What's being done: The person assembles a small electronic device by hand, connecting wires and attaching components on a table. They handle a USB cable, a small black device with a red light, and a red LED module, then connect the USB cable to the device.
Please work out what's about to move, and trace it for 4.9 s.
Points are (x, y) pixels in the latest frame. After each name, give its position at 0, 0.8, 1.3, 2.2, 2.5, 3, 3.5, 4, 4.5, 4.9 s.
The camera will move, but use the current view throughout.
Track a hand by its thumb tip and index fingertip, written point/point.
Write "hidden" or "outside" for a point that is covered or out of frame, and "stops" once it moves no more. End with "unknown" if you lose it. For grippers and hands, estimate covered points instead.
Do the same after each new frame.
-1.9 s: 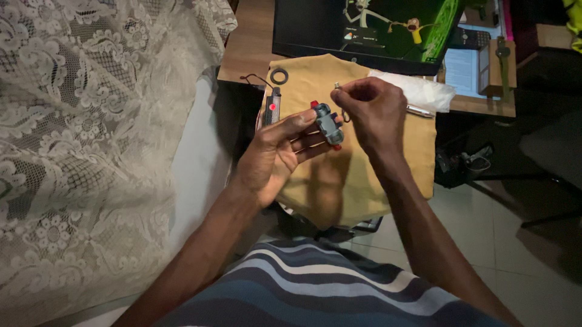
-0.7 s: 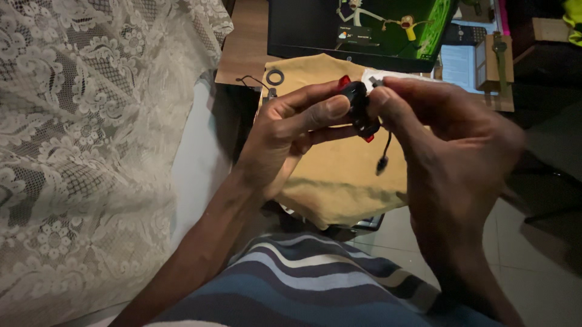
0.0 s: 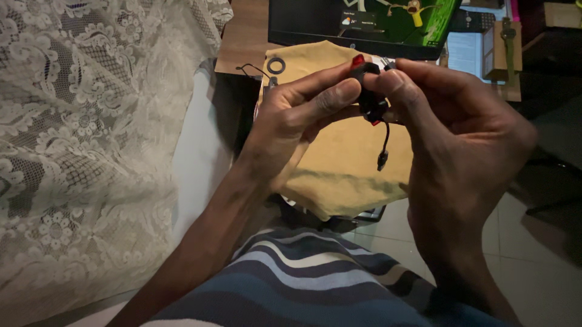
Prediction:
small black bike light with red lens: (368, 90) (371, 96) (372, 98) (381, 102) (383, 104) (388, 90) (392, 85) (391, 81) stops
short black USB cable: (387, 124) (383, 127) (383, 129) (398, 125) (403, 124) (417, 118) (409, 131) (430, 122) (427, 116) (425, 113)
left hand: (346, 90)/(367, 65) (354, 81)/(370, 70) (357, 79)/(349, 83) (369, 83)/(368, 85) (361, 85)/(365, 89) (364, 78)/(364, 82) (371, 73)/(375, 71) (360, 72)/(372, 69) (367, 76)/(371, 66) (370, 77)/(375, 78)
right hand: (396, 77)/(400, 61) (396, 82)/(398, 69) (399, 90)/(398, 78) (403, 85)/(402, 70) (405, 84)/(406, 69) (416, 75)/(423, 59) (417, 69)/(426, 53) (415, 60)/(421, 42) (419, 63)/(425, 52) (418, 60)/(426, 48)

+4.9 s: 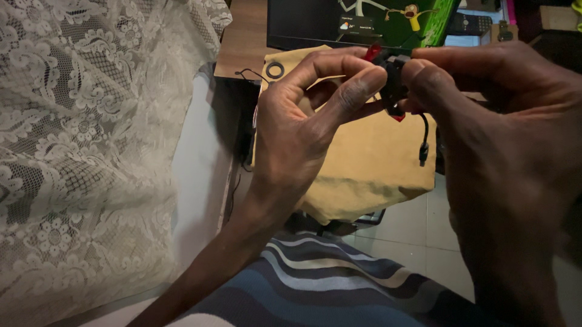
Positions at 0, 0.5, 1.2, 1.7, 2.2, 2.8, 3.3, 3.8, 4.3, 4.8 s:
small black bike light with red lens: (391, 83) (393, 83) (392, 84) (388, 81) (384, 67) (390, 61) (395, 55) (404, 52) (386, 66) (380, 69)
short black USB cable: (423, 116) (423, 117) (424, 116) (418, 117) (403, 114) (401, 110) (408, 104) (414, 100) (419, 104) (410, 108)
left hand: (368, 81)/(373, 83) (374, 85)/(375, 87) (374, 86)/(376, 83) (379, 88)/(372, 80) (386, 82)/(377, 67) (393, 79)/(380, 68) (401, 73)/(387, 65) (402, 70)/(394, 62) (363, 77)/(363, 44) (361, 85)/(365, 58)
right hand: (415, 64)/(423, 52) (415, 69)/(422, 55) (415, 70)/(416, 62) (416, 71)/(419, 55) (415, 70)/(414, 53) (426, 61)/(418, 46) (433, 57)/(429, 36) (435, 58)/(436, 34) (421, 61)/(423, 38) (412, 59)/(412, 41)

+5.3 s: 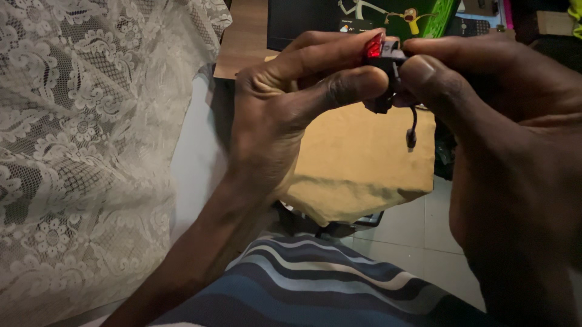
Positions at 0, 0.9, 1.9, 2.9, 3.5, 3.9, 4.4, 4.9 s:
small black bike light with red lens: (383, 71) (374, 71) (378, 76) (371, 90) (356, 89) stops
short black USB cable: (413, 109) (395, 119) (429, 121) (427, 129) (391, 135) stops
left hand: (367, 88)/(367, 59) (360, 84)/(356, 59) (352, 85)/(361, 56) (347, 91)/(359, 56) (345, 105)/(349, 68) (344, 102)/(344, 70) (347, 94)/(346, 70) (347, 92)/(348, 69)
right hand: (418, 68)/(412, 54) (429, 65)/(397, 65) (409, 57)/(406, 50) (391, 76)/(394, 57) (398, 89)/(375, 103) (396, 87)/(373, 105) (398, 83)/(372, 93) (393, 81)/(378, 100)

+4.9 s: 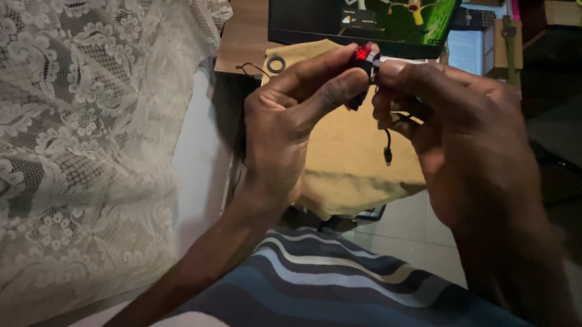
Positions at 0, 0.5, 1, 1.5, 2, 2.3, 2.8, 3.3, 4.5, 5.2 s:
small black bike light with red lens: (361, 76) (360, 107) (358, 111) (339, 108) (345, 134) (359, 147) (355, 145) (352, 150) (386, 150) (383, 155)
short black USB cable: (392, 124) (406, 95) (413, 94) (409, 100) (422, 109) (425, 106) (422, 106) (418, 111) (451, 126) (424, 125)
left hand: (350, 83)/(351, 59) (356, 97)/(353, 70) (353, 98)/(349, 79) (329, 91)/(324, 78) (345, 117)/(358, 100) (345, 123)/(374, 114) (375, 121)/(384, 110) (384, 120)/(383, 118) (431, 125)/(411, 130) (418, 120)/(417, 113)
right hand: (398, 71)/(382, 92) (391, 102)/(391, 92) (425, 110)/(429, 102) (443, 114)/(440, 121) (467, 103)/(453, 109) (464, 104)/(463, 120) (454, 110)/(446, 113) (444, 111)/(437, 120) (461, 135)/(460, 137) (436, 133)/(429, 123)

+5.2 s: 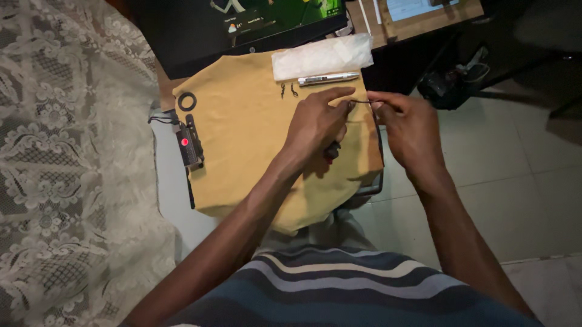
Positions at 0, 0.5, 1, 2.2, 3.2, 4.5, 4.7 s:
small black bike light with red lens: (332, 149) (326, 141) (326, 137) hidden hidden hidden hidden
short black USB cable: (363, 102) (360, 101) (358, 99) (358, 74) (345, 64) (342, 66) (351, 66)
left hand: (352, 100)/(353, 89) (347, 101)/(358, 87) (345, 96)/(356, 81) (341, 72)/(329, 46) (327, 63)/(319, 51) (319, 62)/(313, 57) (328, 55)/(318, 45)
right hand: (377, 106)/(369, 96) (363, 105)/(365, 94) (367, 105)/(366, 94) (370, 77)/(373, 65) (356, 77)/(359, 66) (365, 80)/(366, 63) (379, 77)/(378, 68)

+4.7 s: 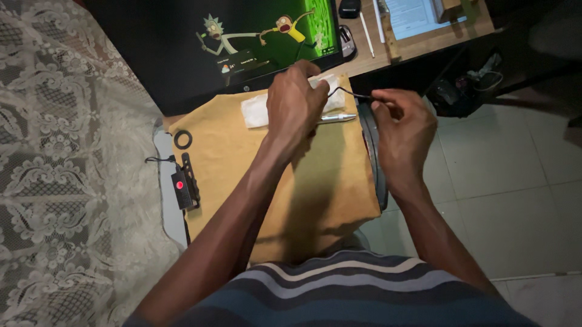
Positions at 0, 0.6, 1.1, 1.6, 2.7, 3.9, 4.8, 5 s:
small black bike light with red lens: hidden (352, 167) (353, 180) (351, 180) (351, 176) (354, 170) stops
short black USB cable: (347, 91) (381, 125) (383, 135) (375, 132) (375, 128) (380, 120) stops
left hand: (324, 81)/(315, 70) (365, 122)/(360, 113) (363, 136)/(352, 118) (361, 133)/(349, 119) (359, 131)/(343, 113) (363, 122)/(358, 122) (366, 129)/(349, 117) (365, 131)/(351, 118)
right hand: (376, 103)/(376, 94) (392, 106)/(394, 100) (386, 118)/(387, 111) (381, 115)/(383, 107) (373, 107)/(373, 107) (362, 106)/(365, 106) stops

